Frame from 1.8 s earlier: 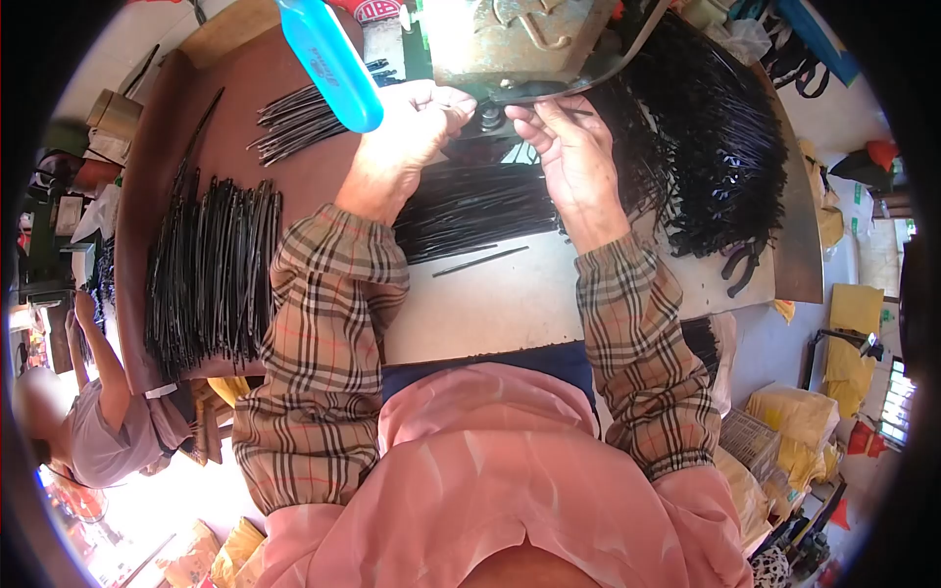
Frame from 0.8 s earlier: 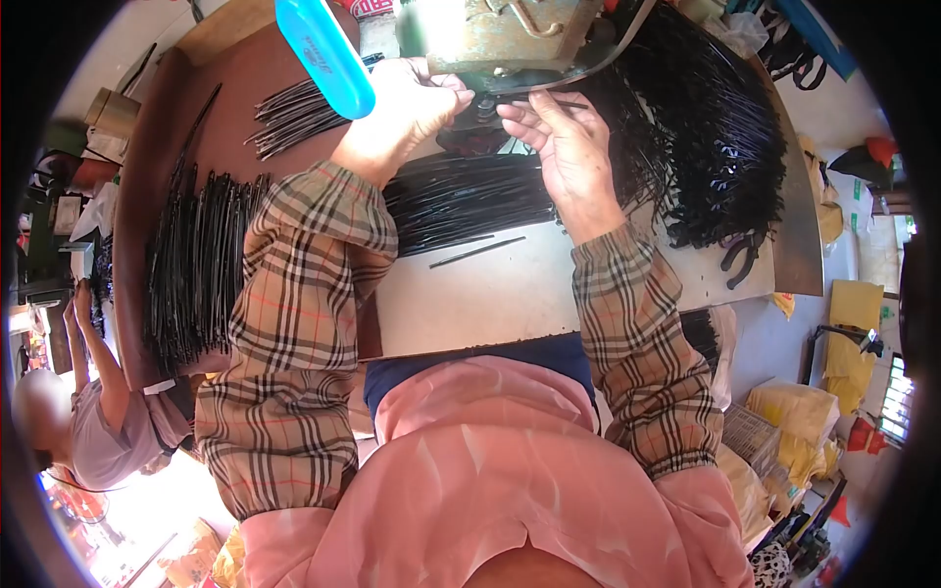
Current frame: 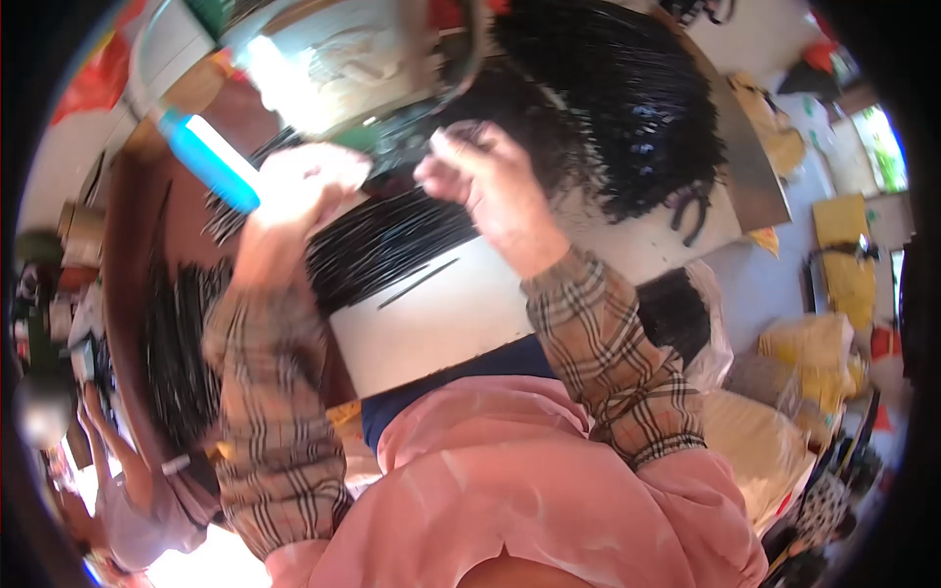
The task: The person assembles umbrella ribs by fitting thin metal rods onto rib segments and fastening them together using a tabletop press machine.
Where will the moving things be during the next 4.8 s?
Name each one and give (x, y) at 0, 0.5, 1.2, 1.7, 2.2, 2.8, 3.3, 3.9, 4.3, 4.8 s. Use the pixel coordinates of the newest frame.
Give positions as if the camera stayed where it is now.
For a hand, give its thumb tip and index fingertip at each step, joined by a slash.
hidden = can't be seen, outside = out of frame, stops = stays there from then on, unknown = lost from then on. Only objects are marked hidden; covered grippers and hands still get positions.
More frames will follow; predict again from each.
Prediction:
folding black umbrella rib assembly: (394, 151) (348, 288) (355, 289) (380, 276) (377, 268) (372, 266) (382, 259) (385, 241) (369, 250) (367, 245)
long thin black metal rod: hidden hidden hidden hidden (426, 276) (409, 269) (423, 266) (427, 250) (420, 251) (392, 258)
left hand: (352, 177)/(358, 172) (274, 263)/(303, 238) (352, 244)/(343, 206) (376, 226)/(373, 177) (382, 210)/(375, 179) (383, 211)/(378, 179) (387, 203)/(382, 169) (387, 178)/(388, 151) (375, 224)/(386, 208) (380, 244)/(393, 237)
right hand: (442, 138)/(447, 139) (524, 247)/(527, 236) (617, 133)/(622, 123) (414, 238)/(397, 201) (390, 184)/(390, 194) (384, 186)/(383, 200) (388, 176)/(386, 189) (386, 151)/(382, 169) (382, 152)/(386, 173) (378, 171)/(378, 183)

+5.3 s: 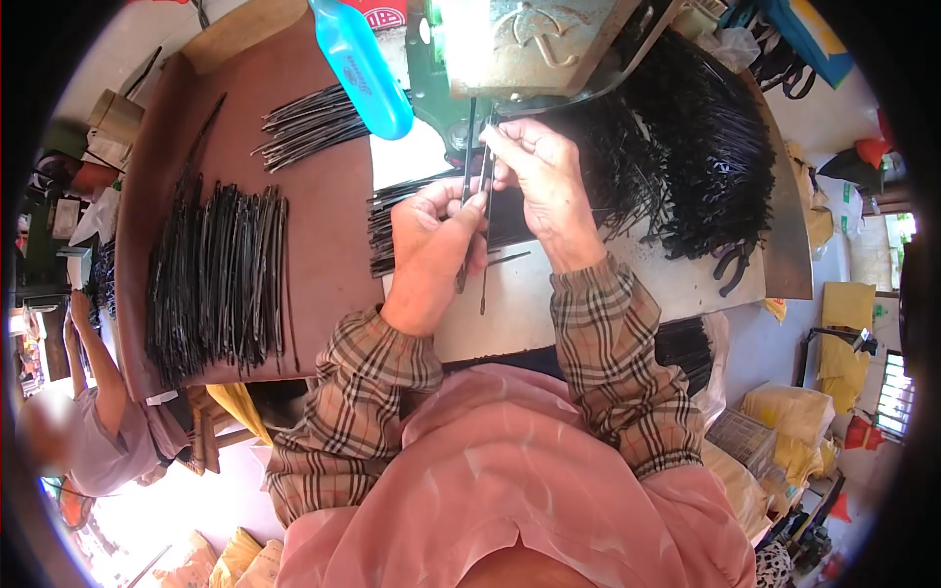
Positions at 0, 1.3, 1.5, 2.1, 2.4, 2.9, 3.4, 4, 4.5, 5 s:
folding black umbrella rib assembly: (469, 198) (486, 210) (483, 208) hidden hidden hidden hidden hidden hidden hidden
long thin black metal rod: (487, 220) (513, 229) (510, 226) hidden hidden hidden hidden hidden hidden hidden
short black rib segment: (493, 260) hidden hidden (475, 264) (505, 274) (489, 260) (500, 258) (570, 189) (474, 162) (444, 169)
short thin black hooked wire: hidden hidden hidden hidden hidden hidden (625, 152) (625, 213) (535, 151) (492, 159)
left hand: (483, 198)/(491, 197) (496, 198)/(512, 192) (494, 194)/(510, 193) (331, 261)/(324, 237) (470, 290)/(495, 267) (477, 265)/(490, 254) (491, 265)/(499, 253) (568, 195)/(571, 195) (471, 169)/(478, 169) (458, 172)/(462, 158)
right hand: (489, 132)/(485, 139) (494, 131)/(494, 143) (495, 130)/(493, 143) (510, 262)/(518, 259) (521, 274)/(533, 268) (615, 246)/(618, 239) (619, 149)/(630, 144) (663, 194)/(674, 188) (536, 165)/(530, 167) (505, 165)/(500, 162)

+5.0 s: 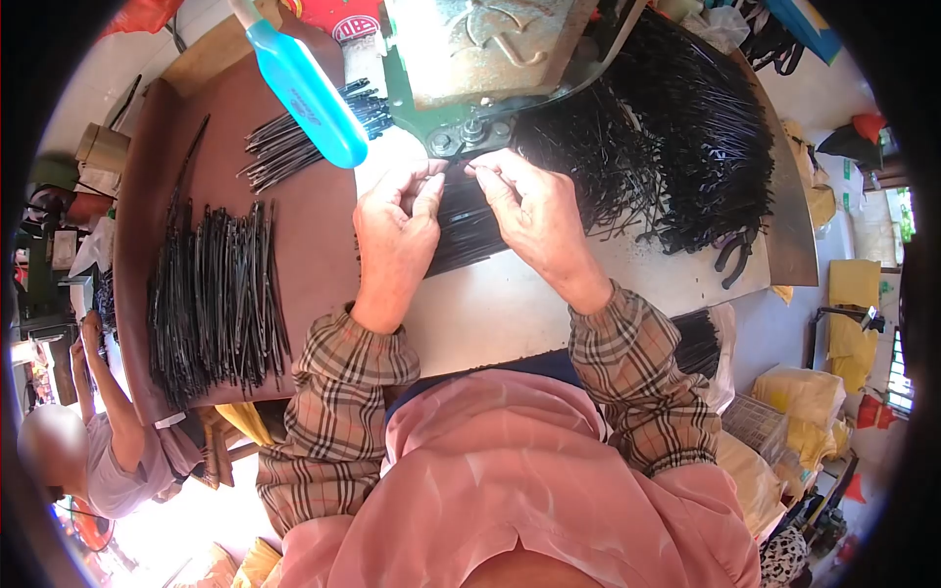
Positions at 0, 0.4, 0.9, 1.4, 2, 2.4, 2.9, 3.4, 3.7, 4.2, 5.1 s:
short black rib segment: (423, 179) (433, 177) (445, 155) (460, 135) (466, 132) (452, 153) (471, 208) (475, 208) (483, 213) (486, 209) (510, 178)
short thin black hooked wire: (470, 166) (471, 160) (483, 144) (483, 130) (491, 130) (495, 149) (436, 207) (462, 167) (459, 184) (458, 175) (473, 146)
black channel rib segment: hidden hidden hidden hidden hidden hidden hidden hidden hidden (293, 145) (416, 159)
left hand: (438, 182)/(441, 166) (440, 185)/(445, 167) (443, 166)/(448, 145) (432, 159)/(451, 133) (440, 157)/(453, 132) (425, 146)/(421, 155) (418, 228)/(424, 229) (224, 272)/(212, 235) (232, 277)/(213, 243) (334, 152)/(331, 123) (425, 167)/(427, 141)
right hand: (485, 171)/(480, 168) (492, 175)/(482, 159) (484, 151)/(486, 150) (489, 142)/(490, 146) (494, 139)/(489, 143) (513, 177)/(509, 148) (450, 202)/(438, 198) (459, 192)/(452, 186) (463, 197)/(451, 192) (462, 195)/(453, 191) (481, 163)/(470, 163)

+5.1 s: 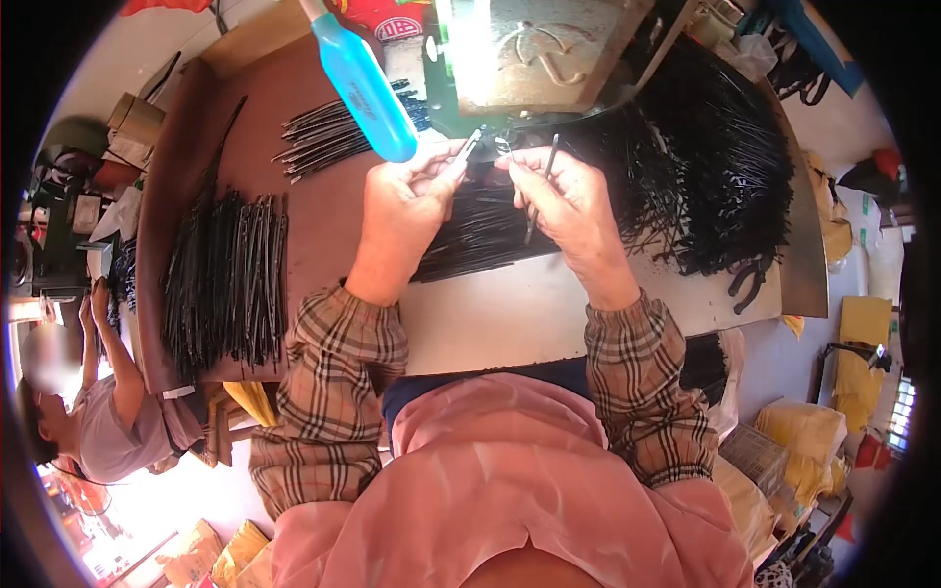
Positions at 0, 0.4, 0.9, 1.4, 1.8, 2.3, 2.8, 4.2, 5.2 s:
short black rib segment: (541, 188) (533, 188) (540, 189) (544, 179) (541, 180) (548, 177) (558, 176) (552, 162) (557, 137)
short thin black hooked wire: (509, 154) (507, 157) (513, 157) (519, 148) (519, 150) (522, 149) (536, 146) hidden hidden
black channel rib segment: (453, 162) (472, 169) (481, 169) (485, 163) (492, 144) (499, 140) (471, 170) (491, 164) (485, 126)
left hand: (461, 171)/(465, 146) (476, 183)/(476, 157) (487, 184)/(483, 157) (484, 169)/(489, 142) (483, 189)/(490, 142) (477, 185)/(494, 144) (446, 192)/(452, 168) (473, 172)/(477, 165) (484, 134)/(490, 121)
right hand: (515, 172)/(504, 171) (508, 167)/(500, 168) (516, 169)/(508, 171) (523, 159)/(510, 161) (522, 161)/(510, 161) (528, 156)/(518, 165) (536, 155)/(524, 158) (531, 153)/(533, 156) (549, 126)/(545, 127)

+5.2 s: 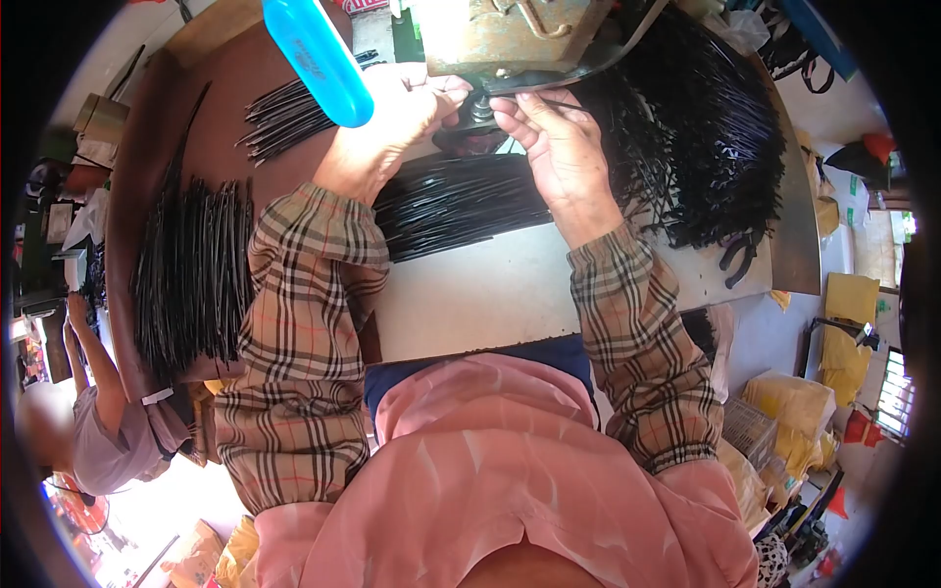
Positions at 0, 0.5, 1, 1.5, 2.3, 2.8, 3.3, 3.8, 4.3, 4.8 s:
short black rib segment: (538, 101) (538, 102) (542, 102) (574, 180) (480, 298) (462, 281) (462, 270) (464, 271) (472, 256) (467, 266)
black channel rib segment: (459, 91) (459, 93) (465, 94) (488, 174) (450, 234) (459, 215) (456, 214) (462, 216) (467, 199) (458, 205)
long thin black metal rod: hidden hidden hidden hidden hidden (536, 241) (506, 235) (512, 244) (511, 224) (508, 229)
left hand: (457, 99)/(464, 87) (453, 101)/(461, 93) (461, 97)/(459, 94) (441, 176)/(438, 161) (444, 205)/(450, 177) (479, 170)/(466, 128) (485, 166)/(481, 129) (491, 167)/(482, 128) (490, 142)/(484, 107) (481, 190)/(483, 174)
right hand: (529, 90)/(525, 91) (524, 91)/(522, 91) (521, 94)/(516, 99) (568, 183)/(564, 180) (708, 173)/(702, 162) (499, 140)/(487, 133) (495, 140)/(486, 142) (495, 135)/(485, 144) (498, 112)/(488, 118) (496, 106)/(491, 120)

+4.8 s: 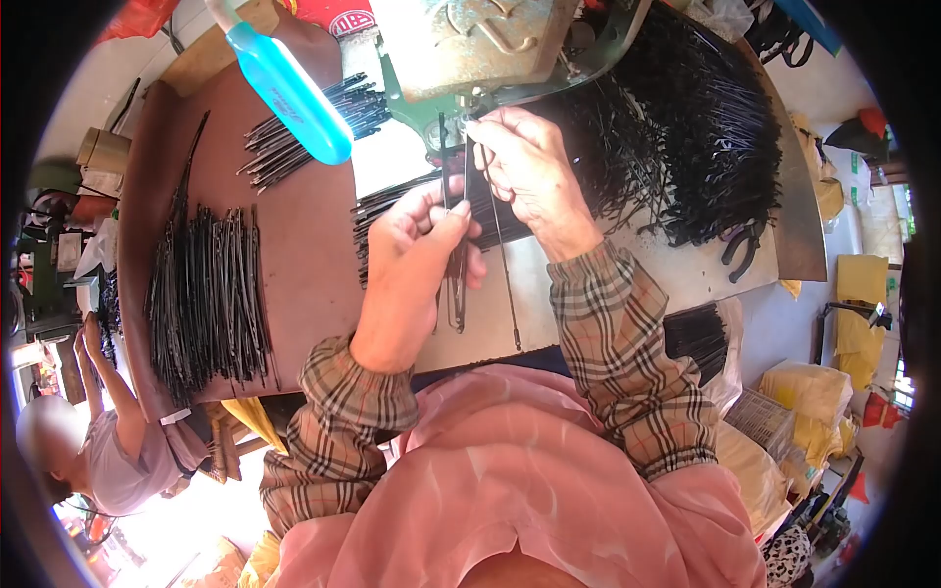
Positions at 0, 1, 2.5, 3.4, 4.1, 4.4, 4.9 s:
short black rib segment: (462, 282) (455, 257) hidden hidden hidden hidden hidden
black channel rib segment: (448, 223) (444, 201) hidden hidden hidden hidden hidden
long thin black metal rod: (500, 243) (472, 221) (282, 270) hidden hidden hidden hidden
short black rib segment: hidden hidden (440, 269) (451, 276) (429, 270) (444, 244) (441, 188)
short thin black hooked wire: hidden hidden hidden hidden (608, 224) (610, 148) (475, 179)
left hand: (468, 207)/(472, 191) (465, 212)/(470, 199) (293, 285)/(274, 257) (435, 289)/(441, 278) (416, 281)/(425, 258) (440, 259)/(452, 238) (440, 192)/(450, 171)
right hand: (479, 123)/(476, 136) (466, 132)/(460, 133) (510, 181)/(510, 185) (516, 278)/(521, 260) (615, 217)/(620, 212) (613, 145)/(619, 128) (497, 191)/(492, 181)

